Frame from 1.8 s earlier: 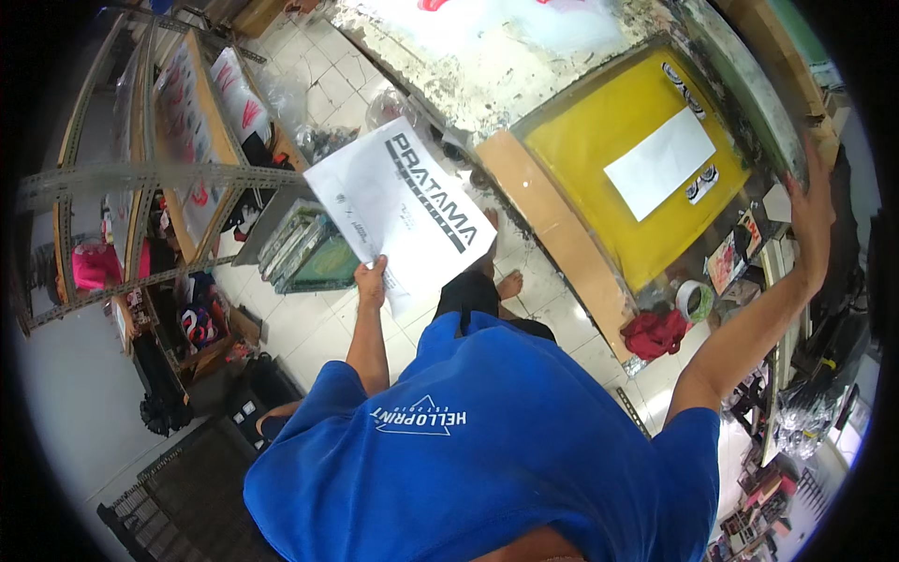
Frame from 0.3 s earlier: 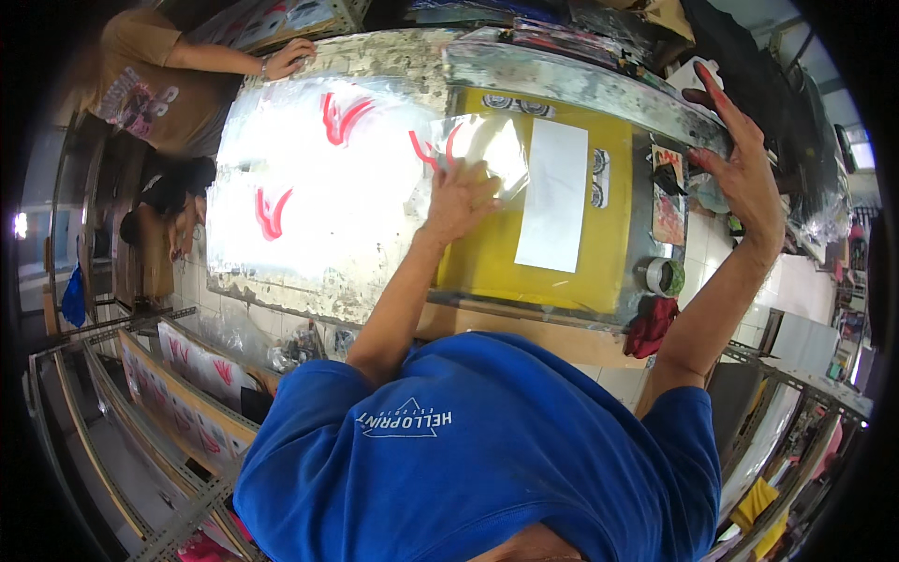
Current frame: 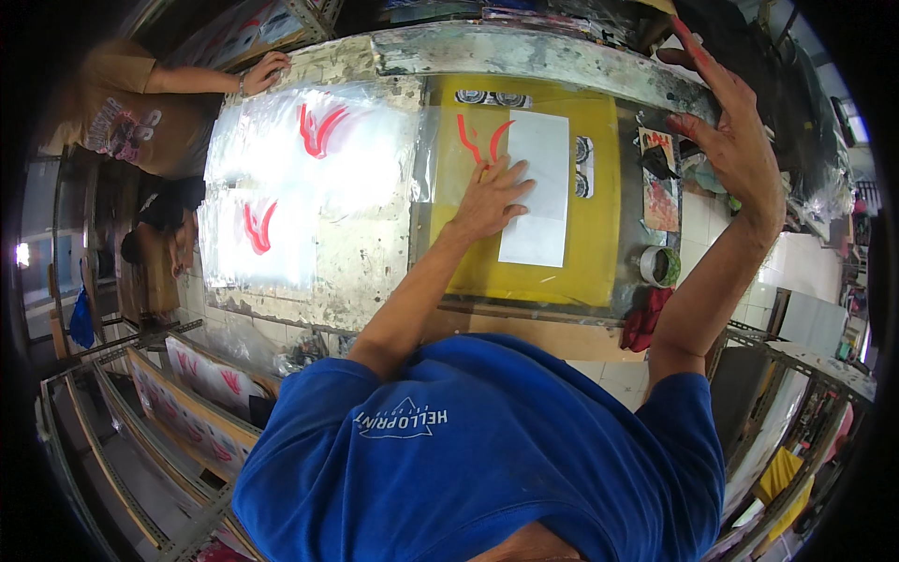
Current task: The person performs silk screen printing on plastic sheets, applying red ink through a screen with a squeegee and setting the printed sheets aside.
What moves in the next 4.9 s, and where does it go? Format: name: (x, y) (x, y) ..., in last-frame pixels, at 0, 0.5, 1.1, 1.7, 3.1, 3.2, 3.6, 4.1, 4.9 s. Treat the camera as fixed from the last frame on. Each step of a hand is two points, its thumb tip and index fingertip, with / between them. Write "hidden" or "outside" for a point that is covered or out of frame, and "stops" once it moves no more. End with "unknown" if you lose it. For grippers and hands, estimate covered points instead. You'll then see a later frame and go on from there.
ink-stained silk screen frame: (555, 58) (552, 55) (543, 56) (544, 87) (532, 150) (532, 149) (533, 151) (530, 143) (529, 152)
ink-stained squeegee: hidden hidden hidden hidden (529, 52) (530, 48) (576, 85) (536, 186) (539, 65)
left hand: (524, 212)/(531, 185) (536, 201)/(542, 167) (535, 197)/(538, 164) (535, 181)/(526, 137) (481, 262)/(438, 218) (481, 261)/(437, 217) (477, 256)/(435, 212) (476, 247)/(434, 208) (471, 260)/(439, 222)
right hand: (683, 120)/(688, 50) (698, 115)/(697, 50) (669, 110)/(674, 19) (673, 145)/(681, 78) (546, 65)/(532, 45) (543, 54)/(530, 34) (587, 83)/(591, 58) (554, 195)/(536, 156) (543, 77)/(530, 43)

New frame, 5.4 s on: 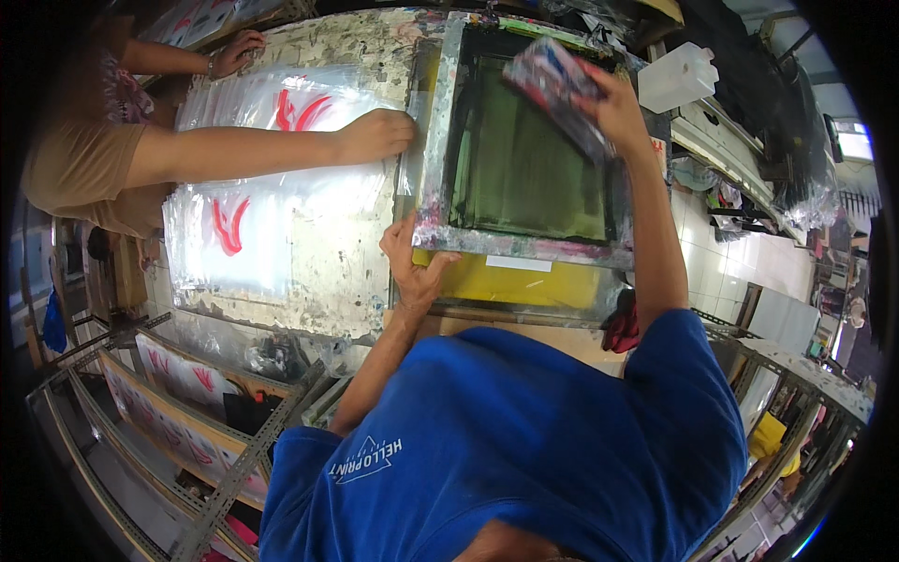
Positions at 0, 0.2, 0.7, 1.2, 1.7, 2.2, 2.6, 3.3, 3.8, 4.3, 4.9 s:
ink-stained silk screen frame: (534, 146) (534, 119) (585, 16) (610, 24) (614, 27) (619, 41) (617, 43) (615, 50) (609, 50) (536, 136) (527, 151)
ink-stained squeegee: (562, 96) (560, 165) hidden hidden hidden hidden hidden hidden hidden (539, 189) (529, 123)
clear plastic sheet with red print: hidden hidden hidden (312, 140) (313, 137) (400, 155) (476, 154) (486, 152) (487, 155) hidden hidden
left hand: (462, 255)/(414, 214) (469, 214)/(409, 166) (359, 180)/(352, 168) (344, 181)/(337, 178) (340, 172)/(331, 168) (465, 181)/(447, 164) (507, 193)/(504, 159) (517, 187)/(512, 151) (521, 175)/(515, 132) (461, 240)/(409, 186) (449, 257)/(420, 220)
right hand: (570, 99)/(570, 61) (597, 181)/(582, 127) (691, 14)/outside (692, 1)/outside outside outside outside outside outside (557, 194)/(555, 153) (532, 137)/(519, 95)

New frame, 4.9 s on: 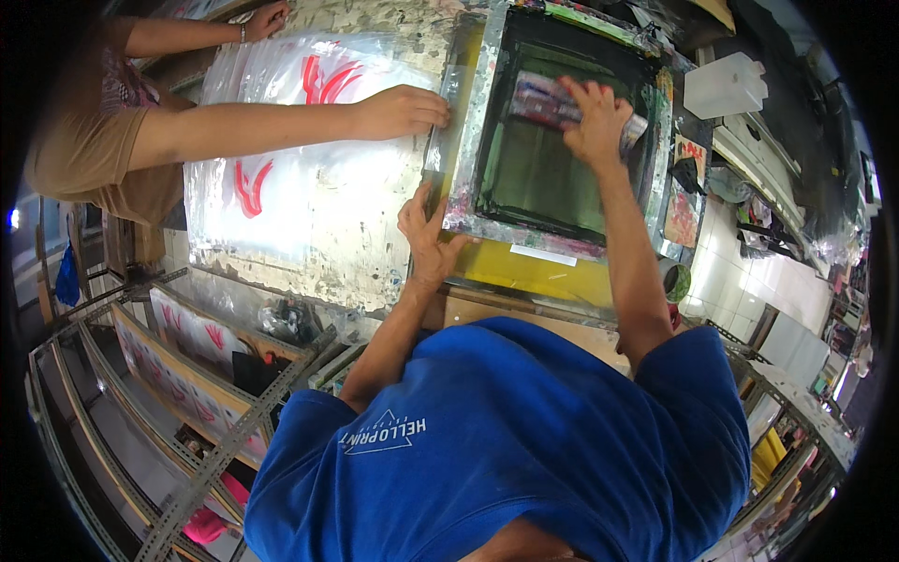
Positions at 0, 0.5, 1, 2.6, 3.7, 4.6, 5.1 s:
ink-stained silk screen frame: (565, 138) (562, 134) (581, 95) (680, 45) (638, 26) (630, 61) (600, 129)
ink-stained squeegee: (569, 110) (588, 29) (658, 76) hidden hidden hidden (601, 142)
left hand: (474, 238)/(447, 197) (481, 239)/(443, 198) (460, 136)/(423, 86) (558, 167)/(559, 128) (559, 162)/(559, 124) (538, 181)/(534, 136) (507, 189)/(417, 107)
right hand: (570, 124)/(561, 79) (592, 32)/(586, 1) (698, 122)/(694, 56) unknown

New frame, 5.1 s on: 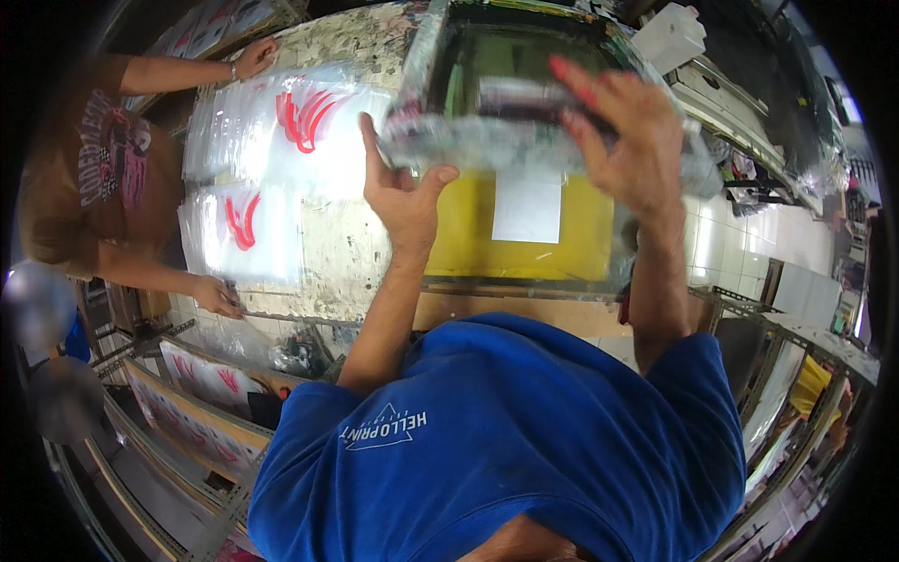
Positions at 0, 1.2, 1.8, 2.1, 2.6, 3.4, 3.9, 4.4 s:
ink-stained silk screen frame: (537, 96) (522, 119) (518, 41) outside outside outside (527, 9) (525, 109)
ink-stained squeegee: (537, 104) (527, 21) (575, 7) outside hidden hidden hidden (528, 160)
clear plastic sheet with red print: hidden hidden hidden (320, 138) (463, 144) (487, 120) (487, 117) hidden
left hand: (466, 171)/(377, 118) (461, 234)/(420, 201) (386, 135)/(365, 112) (348, 165)/(345, 164) (496, 178)/(492, 148) (518, 153)/(513, 120) (519, 139)/(498, 96) (454, 230)/(415, 186)
right hand: (575, 112)/(558, 65) (533, 24)/outside (635, 35)/outside outside outside outside outside (536, 165)/(529, 125)

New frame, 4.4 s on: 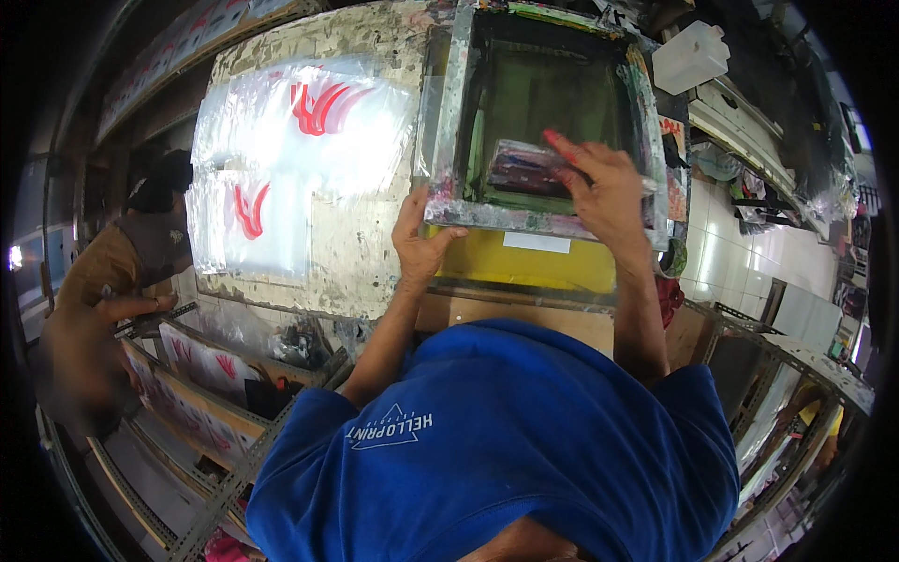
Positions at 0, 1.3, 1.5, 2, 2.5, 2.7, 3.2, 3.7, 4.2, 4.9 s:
ink-stained silk screen frame: (548, 119) (543, 121) (554, 102) outside outside outside outside (567, 0) (566, 107) (546, 128)
ink-stained squeegee: (548, 171) (566, 69) (570, 144) hidden hidden hidden hidden hidden (556, 130) (545, 116)
clear plastic sheet with red print: hidden hidden hidden (338, 130) (409, 135) (476, 149) (498, 135) (502, 136) hidden hidden
left hand: (467, 233)/(431, 187) (461, 234)/(431, 199) (448, 197)/(416, 163) (368, 161)/(357, 150) (449, 182)/(441, 158) (490, 191)/(488, 166) (520, 176)/(519, 145) (521, 173)/(519, 142) (482, 191)/(414, 132) (467, 240)/(437, 205)
right hand: (555, 177)/(552, 137) (577, 70)/(570, 31) (596, 147)/(579, 92) outside outside outside outside outside (588, 138)/(581, 93) (545, 130)/(536, 87)

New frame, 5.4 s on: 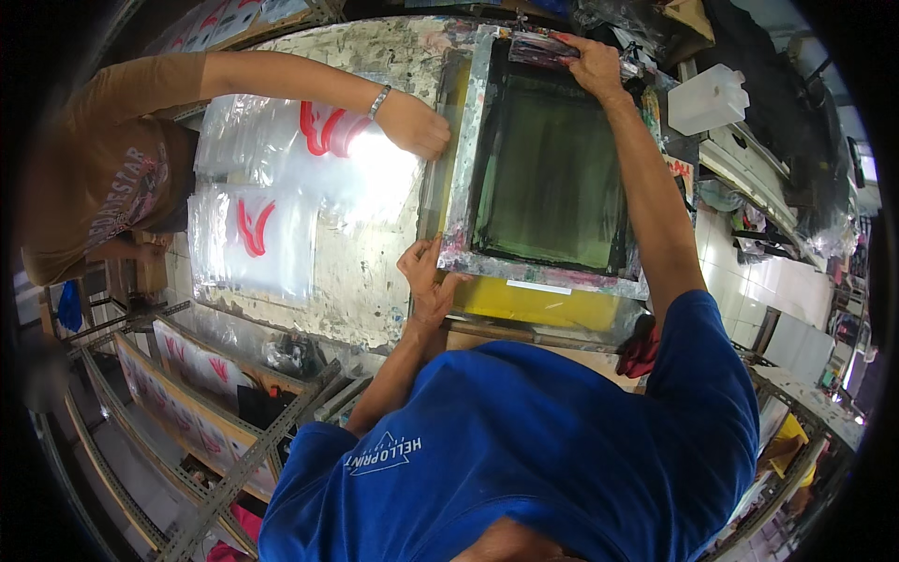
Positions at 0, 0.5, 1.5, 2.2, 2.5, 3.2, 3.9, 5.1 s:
ink-stained silk screen frame: (552, 162) (572, 149) (599, 31) (612, 44) (604, 42) (605, 52) (560, 167) (559, 157)
ink-stained squeegee: (562, 56) (582, 186) hidden hidden hidden hidden (550, 223) (588, 108)
clear plastic sheet with red print: hidden hidden (351, 145) (509, 174) (509, 166) (512, 168) hidden hidden
left hand: (468, 273)/(437, 237) (472, 228)/(428, 187) (380, 167)/(378, 167) (529, 215)/(532, 184) (532, 205)/(534, 170) (540, 204)/(538, 168) (476, 264)/(443, 221) (477, 267)/(437, 228)
right hand: (559, 57)/(552, 32) (622, 198)/(607, 139) (702, 27)/outside (696, 11)/outside (689, 5)/outside (686, 3)/outside (555, 231)/(550, 189) (594, 109)/(592, 68)

